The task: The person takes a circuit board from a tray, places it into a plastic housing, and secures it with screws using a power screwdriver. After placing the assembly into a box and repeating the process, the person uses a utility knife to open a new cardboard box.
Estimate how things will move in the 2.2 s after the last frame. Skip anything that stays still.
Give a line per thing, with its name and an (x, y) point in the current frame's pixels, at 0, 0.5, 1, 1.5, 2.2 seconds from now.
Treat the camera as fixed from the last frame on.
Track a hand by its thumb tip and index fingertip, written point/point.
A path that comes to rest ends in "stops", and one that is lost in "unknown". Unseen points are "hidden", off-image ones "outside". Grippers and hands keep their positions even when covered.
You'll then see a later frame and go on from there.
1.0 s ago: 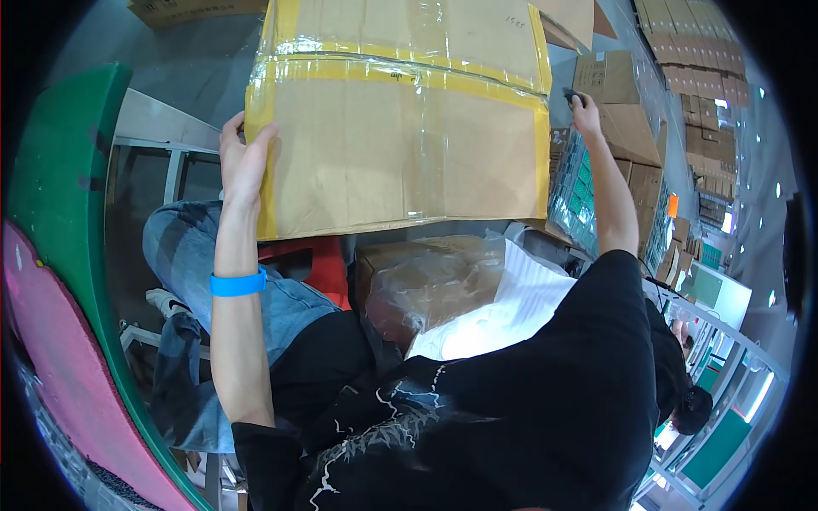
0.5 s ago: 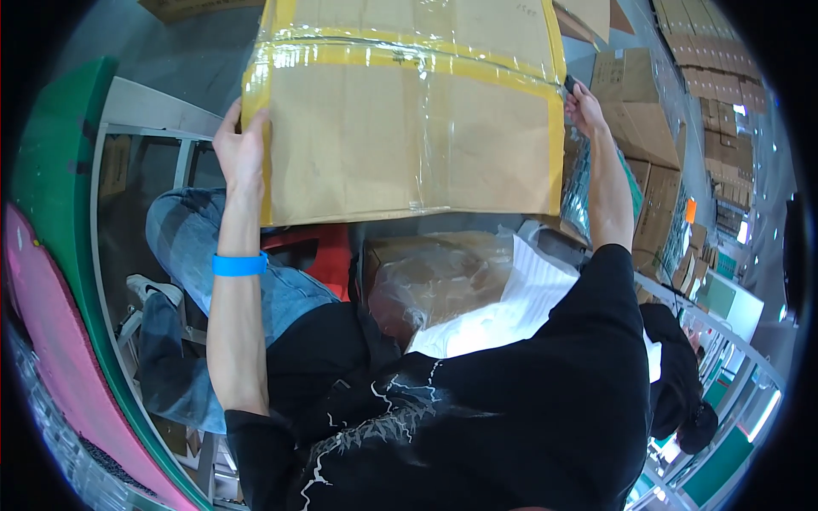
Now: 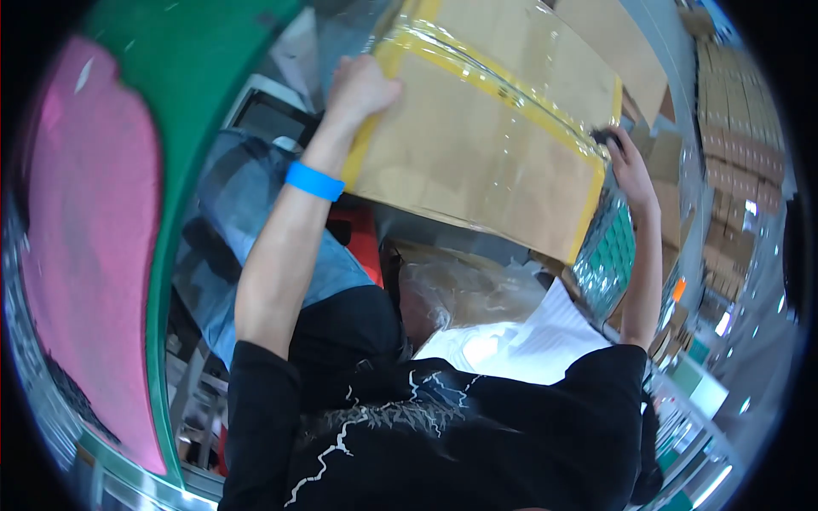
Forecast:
cardboard box with yellow tape: (492, 112) (488, 116) (499, 122) (475, 126) (484, 126)
black utility knife: (605, 137) hidden hidden hidden (479, 47)
left hand: (389, 84)/(373, 73) (400, 85)/(384, 79) (408, 75)/(392, 73) (388, 115)/(379, 119) (394, 127)/(380, 133)
right hand: (608, 142)/(602, 129) (381, 9)/(375, 6) (410, 13)/(406, 6) outside (477, 43)/(488, 23)

